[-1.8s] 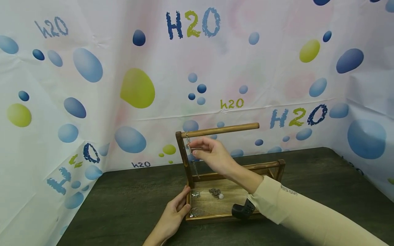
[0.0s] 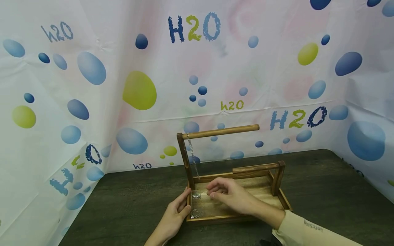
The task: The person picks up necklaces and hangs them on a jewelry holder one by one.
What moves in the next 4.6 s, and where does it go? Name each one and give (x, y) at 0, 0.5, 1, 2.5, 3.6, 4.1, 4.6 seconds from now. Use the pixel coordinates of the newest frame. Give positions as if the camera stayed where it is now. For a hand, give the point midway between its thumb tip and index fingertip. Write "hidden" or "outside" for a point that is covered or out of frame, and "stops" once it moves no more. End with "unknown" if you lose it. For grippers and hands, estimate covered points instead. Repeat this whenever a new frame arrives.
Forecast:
right hand: (207, 193) (210, 190) (213, 195) (213, 197) (206, 187) (202, 186) (198, 182)

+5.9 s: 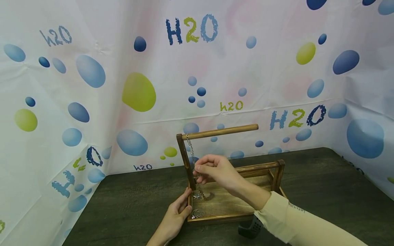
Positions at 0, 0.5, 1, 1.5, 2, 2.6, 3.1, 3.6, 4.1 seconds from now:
silver chain necklace with round white pendant: (203, 191) (201, 186) (202, 178) (204, 174) (208, 171) (207, 166) (210, 165) (211, 163) (216, 161)
right hand: (194, 169) (195, 163) (196, 152) (199, 147) (200, 140) (200, 132) (201, 129) (203, 127) (209, 126)

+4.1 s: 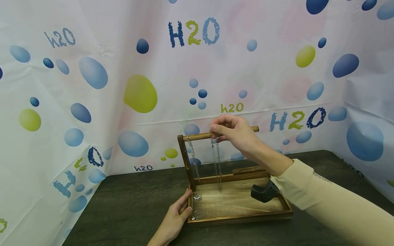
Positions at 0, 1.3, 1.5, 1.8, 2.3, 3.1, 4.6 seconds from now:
silver chain necklace with round white pendant: (217, 162) (235, 160) (238, 159) (241, 158) (251, 156) (266, 152) (258, 153)
right hand: (210, 127) (231, 128) (235, 127) (240, 126) (250, 125) (267, 120) (254, 119)

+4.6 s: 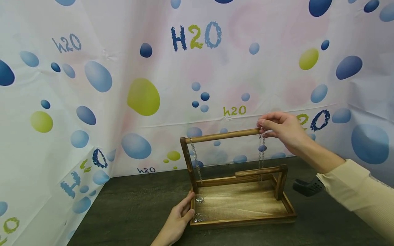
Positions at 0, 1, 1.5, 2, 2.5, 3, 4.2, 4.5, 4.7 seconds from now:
silver chain necklace with round white pendant: (262, 156) (248, 158) (234, 161) (225, 163) (218, 166) (214, 167) (210, 169) stops
right hand: (257, 122) (244, 124) (230, 127) (219, 132) (211, 134) (206, 135) (203, 143) (203, 147) (203, 148)

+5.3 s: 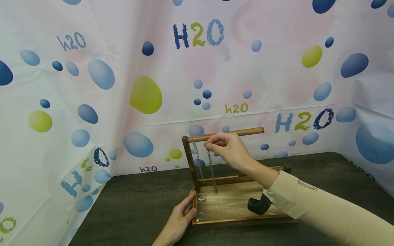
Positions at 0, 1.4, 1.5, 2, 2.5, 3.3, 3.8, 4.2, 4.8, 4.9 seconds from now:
right hand: (205, 146) (198, 194) (199, 197) (198, 206) (197, 211) (200, 220) stops

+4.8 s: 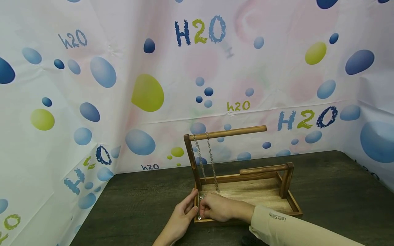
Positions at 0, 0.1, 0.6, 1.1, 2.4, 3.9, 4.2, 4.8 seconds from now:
thin silver necklace with metal pendant: (200, 217) (200, 217) (201, 217) (201, 216) (202, 204) (202, 189) (207, 182) (208, 177)
right hand: (201, 218) (201, 218) (201, 217) (200, 212) (196, 178) (193, 153) (194, 148) (199, 138)

